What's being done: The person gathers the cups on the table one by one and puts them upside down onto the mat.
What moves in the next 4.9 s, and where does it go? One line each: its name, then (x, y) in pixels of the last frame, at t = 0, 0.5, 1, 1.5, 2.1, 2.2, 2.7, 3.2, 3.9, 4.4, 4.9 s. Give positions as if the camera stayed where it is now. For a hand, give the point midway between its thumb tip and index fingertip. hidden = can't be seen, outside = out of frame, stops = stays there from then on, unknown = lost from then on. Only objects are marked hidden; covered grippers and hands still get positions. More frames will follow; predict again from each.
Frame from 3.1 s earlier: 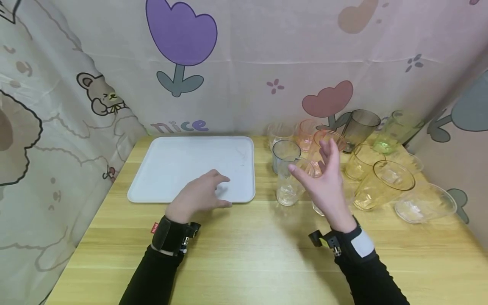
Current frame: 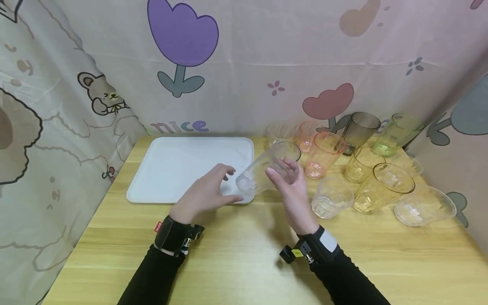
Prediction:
tall clear glass: (259, 174) (247, 173) (246, 169) (241, 154) (225, 151) (222, 154) (198, 145) (172, 136) (163, 135) stops
left hand: (241, 187) (241, 184) (239, 178) (228, 163) (218, 154) (216, 153) (194, 138) (169, 120) (162, 119) (156, 119) (154, 119)
right hand: (281, 166) (267, 165) (266, 165) (256, 183) (252, 205) stops

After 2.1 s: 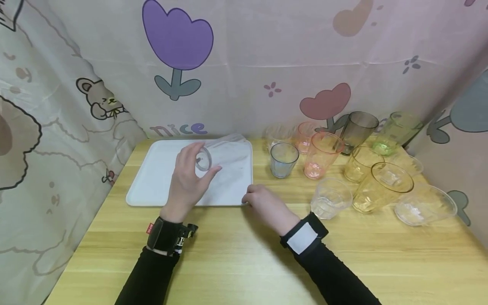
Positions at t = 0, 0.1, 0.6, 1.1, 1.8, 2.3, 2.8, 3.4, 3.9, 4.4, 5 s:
tall clear glass: (221, 152) (219, 155) (195, 147) (170, 139) (161, 138) (159, 139) stops
left hand: (214, 156) (213, 155) (191, 141) (167, 123) (160, 122) (154, 122) (153, 123) (168, 127) (222, 170) (233, 198) (235, 209)
right hand: (250, 206) (249, 207) (249, 206) (249, 206) (249, 206) (250, 206) (249, 206) (248, 206) (248, 207) (248, 209) (242, 194)

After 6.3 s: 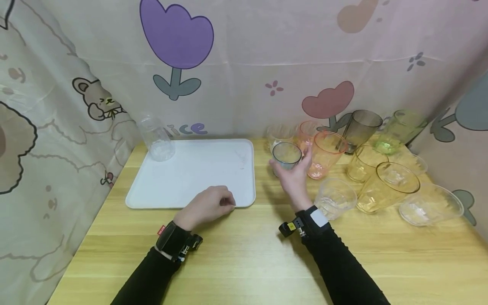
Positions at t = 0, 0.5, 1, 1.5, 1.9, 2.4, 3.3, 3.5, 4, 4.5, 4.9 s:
small blue-gray glass: (286, 159) (286, 159) (286, 159) (286, 159) (281, 157) (268, 154) (239, 170) (239, 170) (224, 156) (181, 126) (165, 128)
left hand: (236, 211) (236, 211) (237, 211) (236, 211) (236, 211) (238, 202) (234, 178) (235, 178) (219, 162) (179, 134) (160, 131)
right hand: (296, 152) (296, 156) (292, 158) (292, 158) (290, 154) (279, 150) (249, 166) (248, 166) (254, 164) (255, 185) (255, 191)

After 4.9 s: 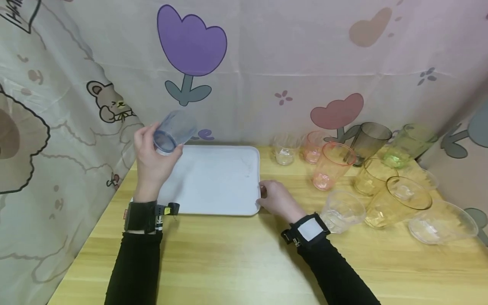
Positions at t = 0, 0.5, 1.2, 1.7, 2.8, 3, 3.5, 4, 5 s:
small blue-gray glass: (175, 132) (166, 141) (158, 160) (157, 166) stops
left hand: (169, 135) (161, 137) (155, 152) (153, 157) (156, 149) (169, 145) (227, 162) (259, 203) (257, 216)
right hand: (261, 199) (262, 202) (263, 202) (263, 201) (263, 199) (262, 187) (270, 165) (296, 146) (294, 147)

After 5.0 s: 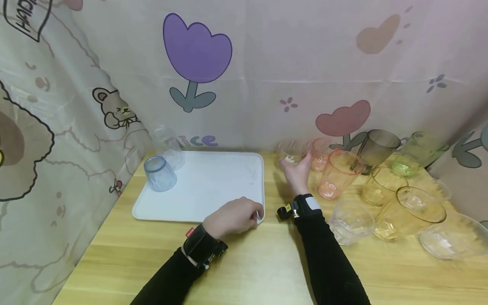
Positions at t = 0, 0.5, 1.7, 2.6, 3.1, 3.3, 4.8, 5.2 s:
short clear ribbed glass: (291, 153) (290, 154) (273, 148) (253, 155) (239, 163) (239, 163) (177, 153) (161, 166)
left hand: (261, 224) (262, 225) (263, 225) (243, 169) (240, 163) (241, 162) (175, 147) (161, 162)
right hand: (299, 154) (297, 155) (286, 143) (264, 147) (246, 152) (246, 153) (268, 179) (268, 190)

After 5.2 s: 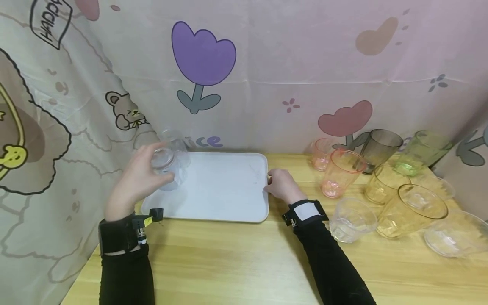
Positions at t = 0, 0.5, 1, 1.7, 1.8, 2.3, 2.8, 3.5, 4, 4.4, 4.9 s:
short clear ribbed glass: (169, 164) (159, 187) (156, 193) stops
left hand: (169, 161) (160, 180) (156, 185) (159, 187) (160, 188) (158, 188) (163, 171) (213, 177) (243, 199) (255, 219) (253, 226)

